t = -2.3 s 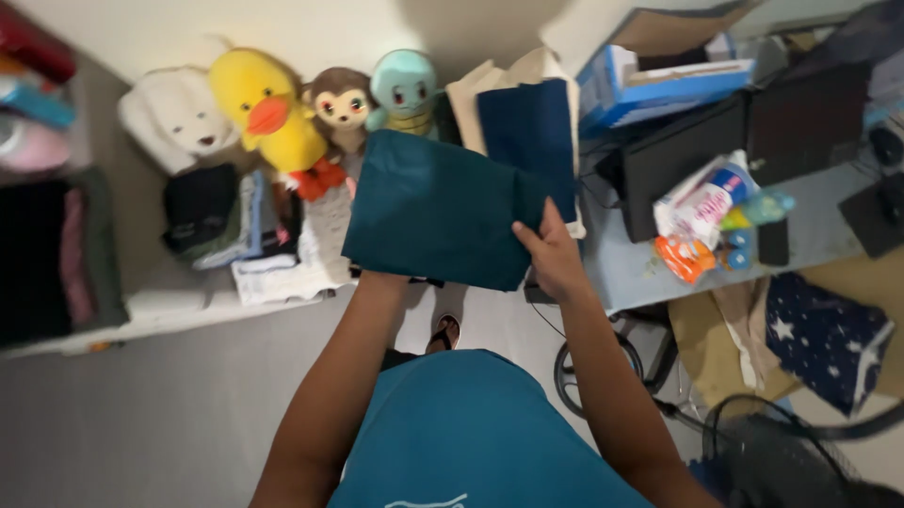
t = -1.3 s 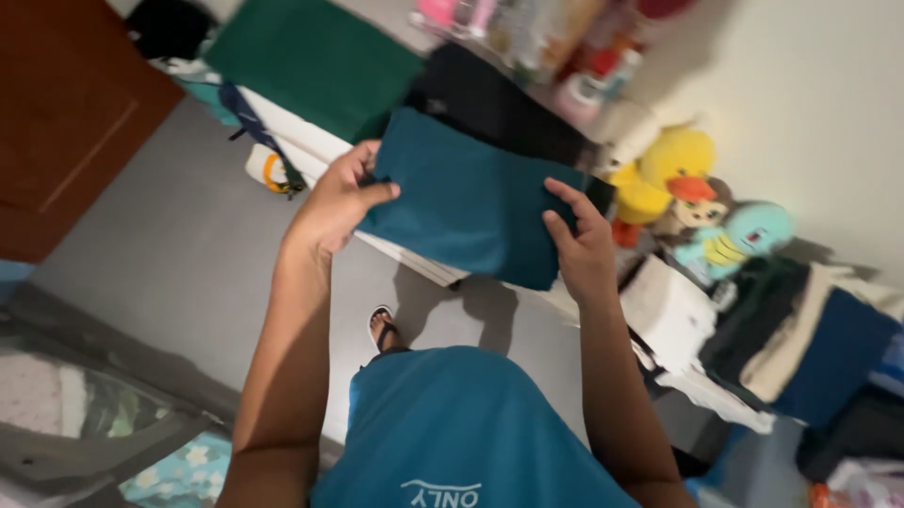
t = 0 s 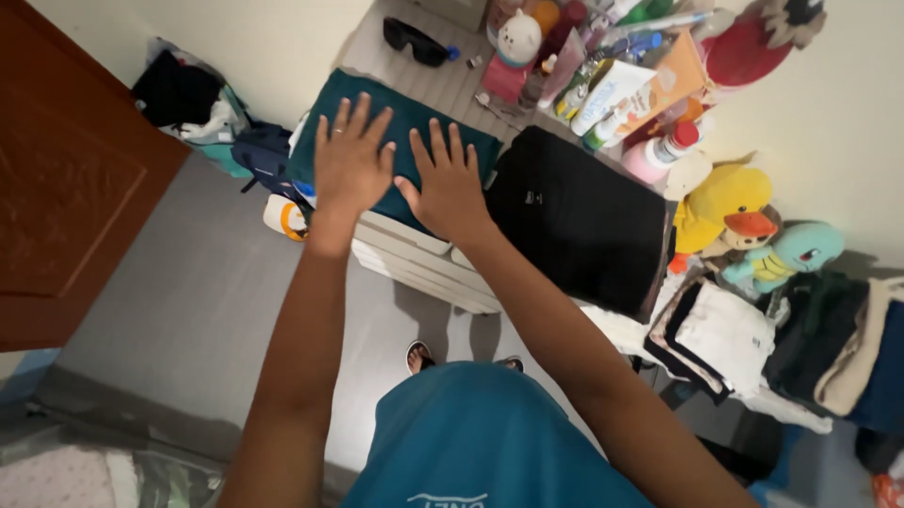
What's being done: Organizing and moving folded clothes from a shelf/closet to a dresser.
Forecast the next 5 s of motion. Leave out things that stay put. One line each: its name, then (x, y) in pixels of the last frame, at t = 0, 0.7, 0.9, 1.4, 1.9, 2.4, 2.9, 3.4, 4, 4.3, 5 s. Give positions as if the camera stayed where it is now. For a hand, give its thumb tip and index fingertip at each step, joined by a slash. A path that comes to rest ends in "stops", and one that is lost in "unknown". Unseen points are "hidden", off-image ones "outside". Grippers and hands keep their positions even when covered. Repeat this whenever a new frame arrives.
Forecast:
folded navy blue garment: (886, 388) (886, 388) (886, 388) (886, 388) (886, 388) outside outside (760, 309) (475, 199) (420, 169) (408, 155)
left hand: (390, 145)/(390, 111) (476, 160)/(475, 151) (598, 225)/(598, 219) (853, 375)/(851, 367) (871, 401)/(862, 381) (874, 374)/(855, 365) (851, 330)/(896, 347) (700, 297)/(724, 274) (386, 199)/(411, 172) (337, 153)/(341, 129) (361, 135)/(373, 107)
right hand: (399, 183)/(415, 132) (570, 277)/(589, 230) (664, 310)/(695, 272) (871, 403)/(903, 388) (870, 403)/(897, 410) outside outside (837, 371)/(861, 309) (573, 212)/(568, 213) (528, 165)/(505, 163) (428, 165)/(431, 122)

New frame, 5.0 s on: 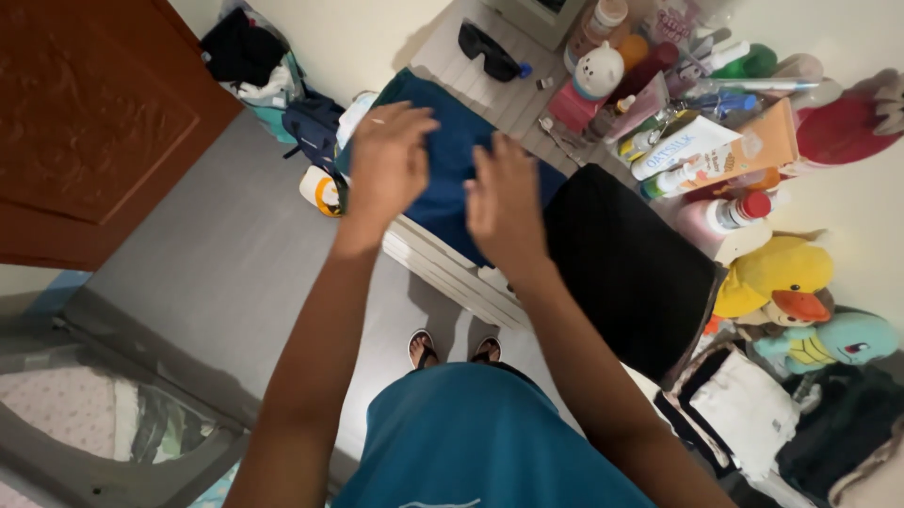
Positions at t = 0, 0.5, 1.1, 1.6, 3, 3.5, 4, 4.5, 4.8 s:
folded black shirt: (629, 271) (629, 271) (629, 271) (607, 266) outside outside outside outside outside
folded mauve buttoned shirt: hidden hidden hidden (674, 366) hidden hidden hidden outside outside
left hand: (412, 146)/(429, 121) (438, 142)/(444, 103) (527, 276)/(517, 271) (603, 304)/(543, 281) outside outside outside outside outside
right hand: (471, 187)/(484, 146) (438, 215)/(509, 149) (614, 272)/(642, 228) (660, 298)/(681, 250) outside/(501, 490) outside outside outside outside

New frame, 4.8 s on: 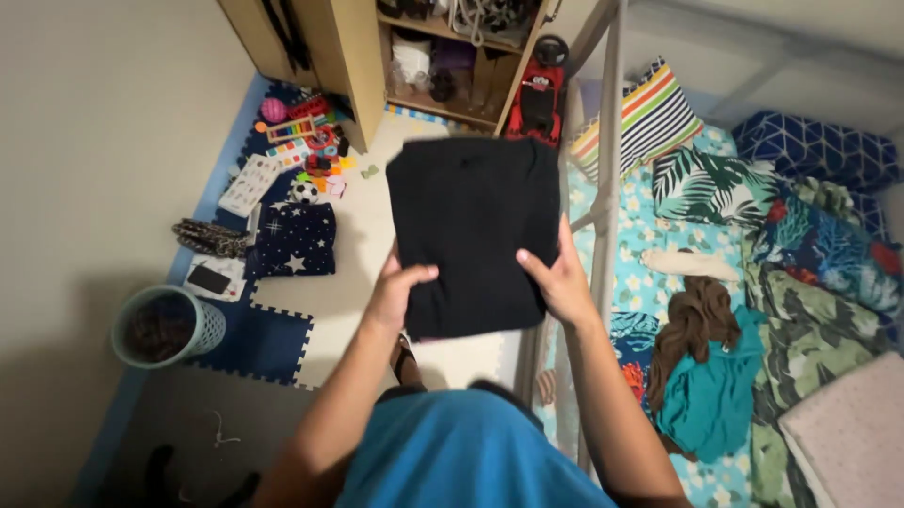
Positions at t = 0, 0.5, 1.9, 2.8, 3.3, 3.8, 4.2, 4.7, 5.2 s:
folded black shirt: (473, 236) (448, 59) outside outside outside outside outside outside outside
folded mauve buttoned shirt: (438, 339) hidden outside hidden hidden outside stops
left hand: (430, 273)/(423, 220) (408, 94)/(405, 60) outside outside outside outside outside outside outside
right hand: (517, 254)/(545, 202) (484, 79)/(511, 43) outside outside outside outside outside outside outside

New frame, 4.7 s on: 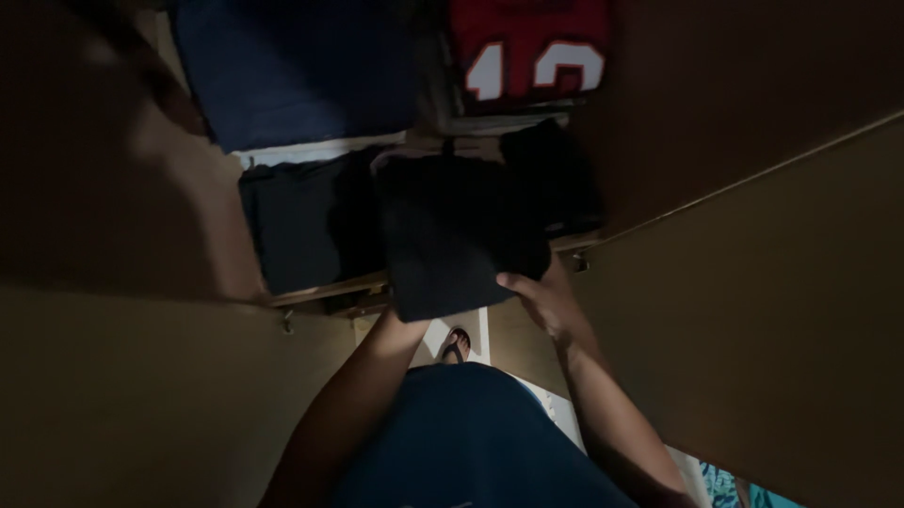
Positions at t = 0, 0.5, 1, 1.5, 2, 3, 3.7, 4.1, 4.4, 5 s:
folded black shirt: (459, 233) (514, 190) (522, 135) (539, 24) outside (522, 27) stops
folded mauve buttoned shirt: (445, 148) (445, 148) (445, 148) (445, 148) (445, 148) (445, 148) (445, 148) (462, 216) (475, 240) (535, 218)
left hand: (402, 220)/(437, 210) (418, 202)/(449, 198) (451, 57)/(485, 64) outside outside (420, 148)/(422, 153) (412, 266)/(397, 257) (381, 243)/(407, 232) (387, 237)/(427, 214) (395, 183)/(459, 163)
right hand: (498, 279)/(513, 234) (540, 257)/(526, 244) (547, 219)/(554, 202) (557, 100)/(544, 105) (548, 82)/(563, 60) (487, 258)/(486, 238) (477, 268)/(467, 267) (462, 254)/(451, 253) (488, 275)/(481, 276) (536, 294)/(536, 277)

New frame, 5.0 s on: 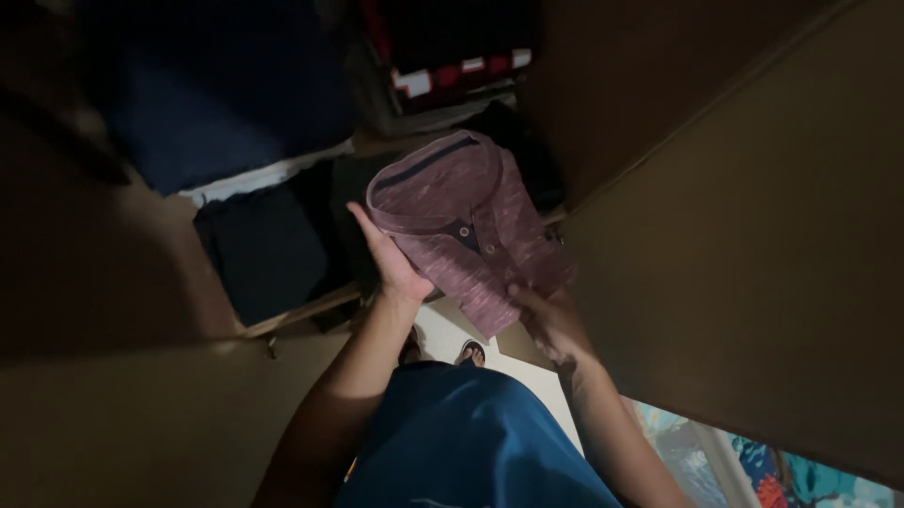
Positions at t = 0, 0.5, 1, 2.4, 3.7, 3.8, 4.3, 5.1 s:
folded mauve buttoned shirt: (469, 230) (477, 139) outside (478, 10) (478, 10) (478, 10) (478, 10) hidden
folded gray-green buttoned shirt: hidden (394, 197) (394, 197) (394, 197) (434, 249) (440, 251) (462, 215) (448, 106)
left hand: (351, 207)/(414, 174) (382, 82)/(437, 71) outside (381, 168)/(422, 165) (372, 262)/(391, 246) (369, 252)/(389, 236) (342, 221)/(368, 202) (305, 27)/outside
right hand: (514, 289)/(514, 271) (507, 230)/(523, 198) outside (515, 211)/(497, 194) (475, 288)/(459, 283) (483, 290)/(470, 290) (519, 296)/(505, 299) (501, 216)/(510, 179)

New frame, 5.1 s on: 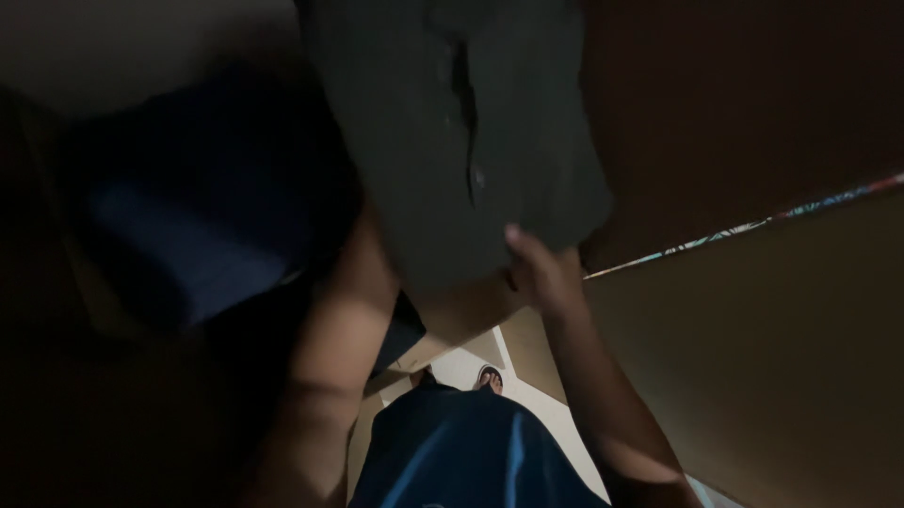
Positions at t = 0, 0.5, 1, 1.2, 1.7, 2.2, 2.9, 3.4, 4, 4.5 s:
folded gray-green buttoned shirt: (466, 127) (530, 103) (636, 125) outside outside outside hidden hidden hidden hidden
left hand: (329, 47)/(363, 15) outside (616, 59)/(623, 20) (670, 91)/(692, 62) outside (494, 210)/(517, 234) outside outside outside outside
right hand: (515, 232)/(524, 195) (543, 193)/(572, 166) (607, 226)/(625, 218) (617, 171)/(653, 151) (539, 113)/(568, 81) (602, 335)/(598, 298) outside outside outside outside

